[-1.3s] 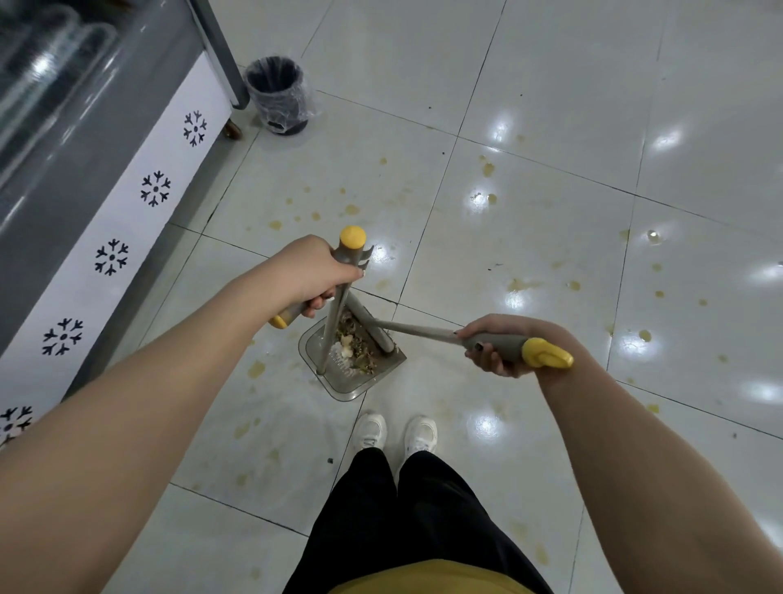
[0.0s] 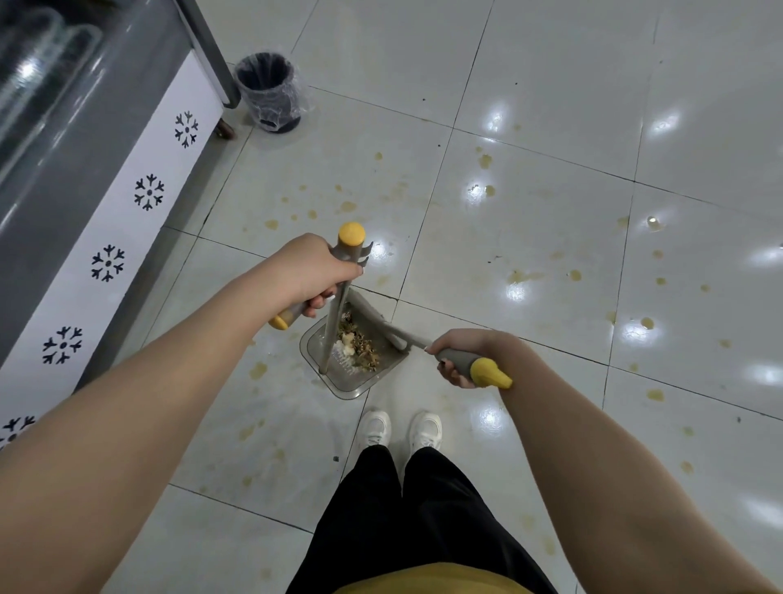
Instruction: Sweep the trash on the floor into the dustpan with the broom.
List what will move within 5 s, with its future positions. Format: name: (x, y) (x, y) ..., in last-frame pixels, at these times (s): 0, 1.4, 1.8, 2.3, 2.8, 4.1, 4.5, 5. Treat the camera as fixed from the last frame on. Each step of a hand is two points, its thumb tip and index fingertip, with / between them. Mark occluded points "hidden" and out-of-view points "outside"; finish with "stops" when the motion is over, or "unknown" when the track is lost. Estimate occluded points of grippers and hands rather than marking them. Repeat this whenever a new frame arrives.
grey broom with yellow-tipped handle: (418, 343) (475, 388) (506, 435) (502, 484) (500, 480) (490, 409) (477, 313) (453, 270)
long-handled grey dustpan: (352, 349) (405, 459) (438, 500) (397, 571) (370, 555) (402, 527) (442, 456) (446, 406)
pile of food scraps: (357, 345) (400, 430) (418, 451) (379, 490) (354, 458) (378, 424) (401, 405) (407, 391)
left hand: (359, 270)/(339, 279) (364, 408)/(352, 425) (406, 514)/(405, 537) (393, 576)/outside outside (373, 514)/(368, 557) (403, 407)/(397, 442) (395, 363)/(392, 391)
right hand: (427, 356)/(438, 366) (487, 395)/(506, 415) (517, 440)/(538, 461) (508, 490)/(525, 510) (510, 497)/(524, 511) (499, 425)/(510, 435) (487, 327)/(497, 330) (464, 288)/(468, 285)

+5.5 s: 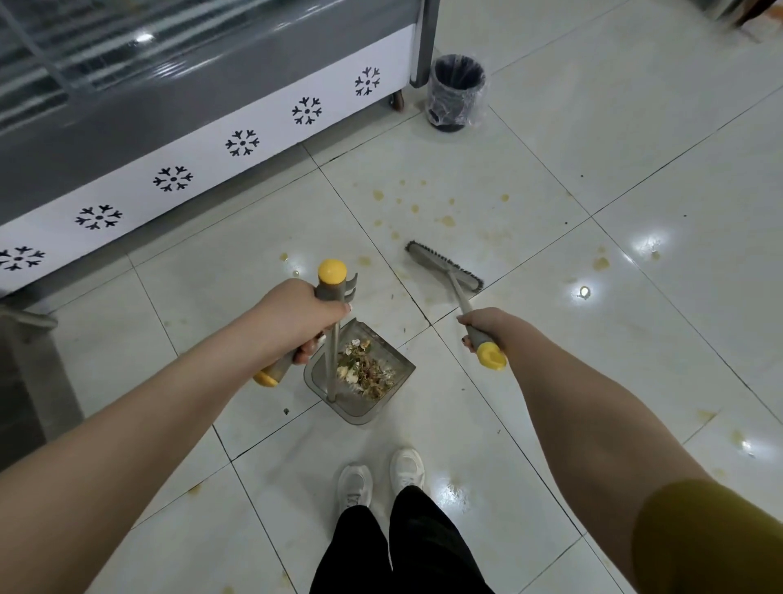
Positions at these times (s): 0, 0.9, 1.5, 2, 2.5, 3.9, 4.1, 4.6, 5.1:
grey broom with yellow-tipped handle: (462, 301) (425, 369) (499, 304) (462, 326) (402, 386) (423, 360) (409, 368) (407, 375) (379, 406)
long-handled grey dustpan: (357, 372) (344, 389) (361, 368) (372, 366) (357, 399) (332, 413) (331, 412) (322, 421) (317, 426)
left hand: (344, 307)/(324, 321) (325, 300)/(315, 302) (321, 293)/(310, 293) (321, 292)/(312, 293) (312, 309)/(304, 309) (311, 334)/(300, 336) (299, 338)/(288, 339) (306, 344)/(296, 350) (299, 355)/(288, 358)
right hand: (456, 321)/(464, 326) (439, 383)/(447, 392) (490, 322)/(495, 326) (449, 354)/(454, 357) (406, 402)/(416, 412) (438, 373)/(454, 388) (407, 386)/(416, 395) (426, 380)/(437, 401) (383, 416)/(392, 434)

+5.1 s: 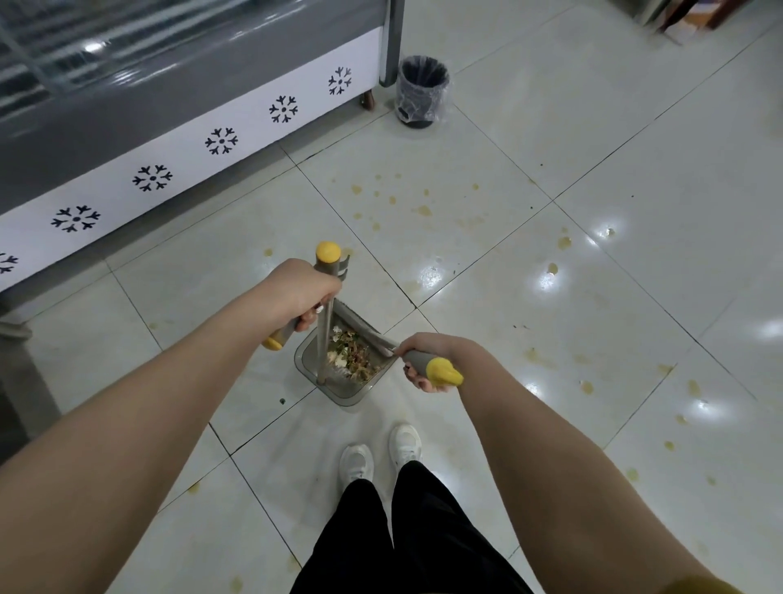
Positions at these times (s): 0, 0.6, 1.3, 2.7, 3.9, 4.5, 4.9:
grey broom with yellow-tipped handle: (391, 348) (430, 347) (589, 392) (634, 382) (559, 423) (566, 433) (573, 430)
long-handled grey dustpan: (346, 355) (343, 392) (421, 433) (605, 400) (536, 410) (532, 412) (527, 424)
pile of food scraps: (351, 355) (350, 361) (407, 355) (484, 387) (488, 411) stops
left hand: (325, 296)/(318, 296) (311, 321)/(299, 327) (441, 312)/(422, 320) (602, 323)/(600, 325) (569, 321)/(571, 323) (561, 327)/(563, 329) (558, 335)/(559, 339)
right hand: (396, 358)/(407, 369) (441, 339)/(448, 363) (617, 380)/(614, 400) (630, 401)/(632, 407) (566, 442)/(574, 450) (558, 452)/(560, 467) (600, 443)/(601, 470)

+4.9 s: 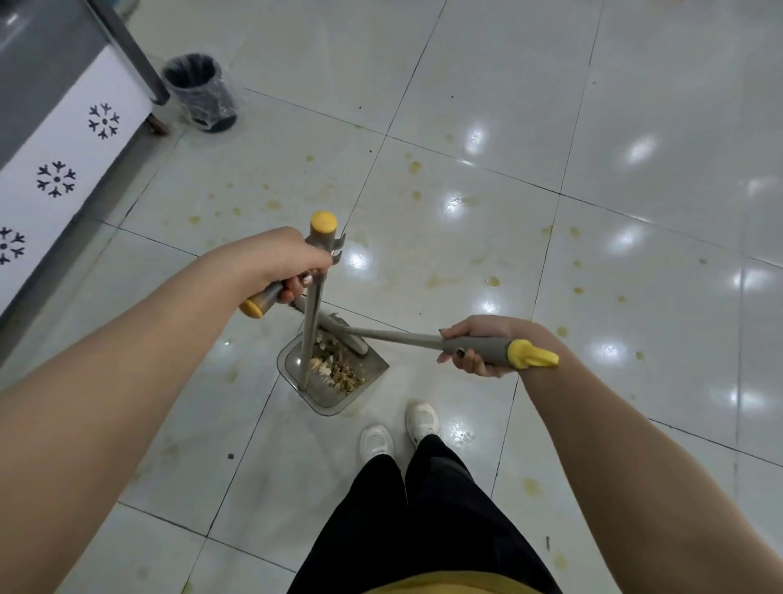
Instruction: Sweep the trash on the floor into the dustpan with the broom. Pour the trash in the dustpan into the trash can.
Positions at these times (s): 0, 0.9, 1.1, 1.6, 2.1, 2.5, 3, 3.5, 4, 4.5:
grey broom with yellow-tipped handle: (410, 339) (412, 317) (398, 326) (405, 318) (400, 328) (408, 289) (488, 214) (512, 82) outside outside
long-handled grey dustpan: (330, 365) (329, 378) (331, 376) (334, 376) (331, 378) (334, 394) (364, 288) (422, 106) outside outside
pile of food scraps: (336, 365) (336, 365) (336, 365) (336, 365) (336, 365) (349, 380) (372, 288) (414, 133) (388, 35) outside
left hand: (319, 269)/(313, 273) (283, 289)/(280, 291) (275, 291)/(274, 294) (284, 288)/(282, 294) (294, 296)/(289, 299) (294, 259)/(275, 265) (315, 96)/(309, 101) outside outside outside
right hand: (438, 337)/(444, 360) (429, 320)/(439, 339) (406, 336)/(412, 343) (424, 319)/(438, 334) (414, 320)/(425, 339) (421, 249)/(422, 258) (500, 124)/(504, 131) (507, 12)/(507, 17) outside outside

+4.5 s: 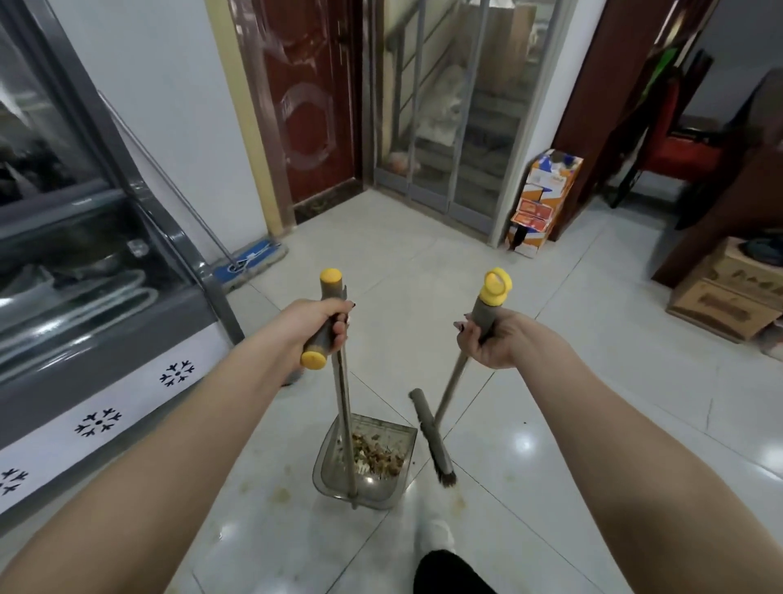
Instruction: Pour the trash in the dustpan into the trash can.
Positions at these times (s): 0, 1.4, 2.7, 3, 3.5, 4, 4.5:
grey broom with yellow-tipped handle: (455, 380) (394, 236) (403, 226) (401, 231) (396, 235) (392, 238) (385, 245)
long-handled grey dustpan: (365, 461) (376, 233) (395, 150) (397, 145) (375, 170) (363, 184) (348, 201)
pile of food scraps: (374, 457) (378, 226) (391, 159) (392, 155) (369, 180) (357, 192) (341, 207)
left hand: (352, 307)/(344, 313) (327, 183)/(327, 190) (369, 144)/(362, 170) (371, 141)/(363, 169) (350, 178)/(350, 200) (338, 203)/(345, 219) (324, 236)/(337, 242)
right hand: (464, 323)/(463, 327) (383, 217)/(384, 215) (395, 218)/(396, 215) (393, 220)/(394, 218) (391, 228)/(394, 227) (386, 231)/(387, 231) (378, 236)/(379, 236)

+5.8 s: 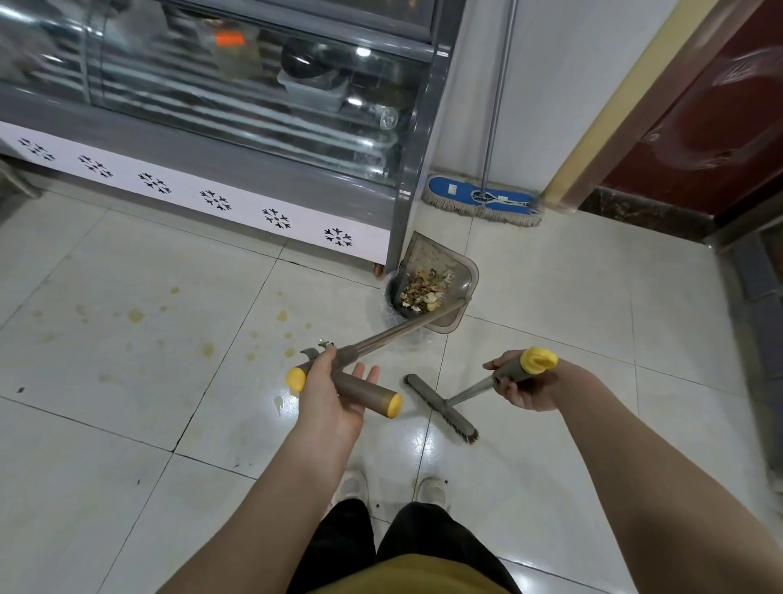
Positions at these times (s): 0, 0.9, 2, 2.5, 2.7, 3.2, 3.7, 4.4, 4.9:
grey broom with yellow-tipped handle: (475, 391) (479, 392) (461, 397) stops
long-handled grey dustpan: (437, 283) (435, 284) (425, 283) (427, 273) (424, 276) (427, 261) (422, 272) stops
pile of food scraps: (423, 290) (423, 291) (408, 295) (417, 296) (415, 304) hidden hidden hidden hidden
left hand: (339, 342)/(348, 348) (311, 363)/(319, 366) (314, 355)/(311, 360) (310, 354)/(307, 357) (313, 352)/(310, 352) (311, 340)/(307, 339) (316, 341)/(311, 336) (312, 320)/(311, 314) (307, 303)/(320, 297)
right hand: (490, 370)/(486, 373) (492, 375)/(487, 377) (476, 382)/(473, 385) (481, 383)/(476, 387) (481, 383)/(475, 387) (479, 386)/(474, 389) stops

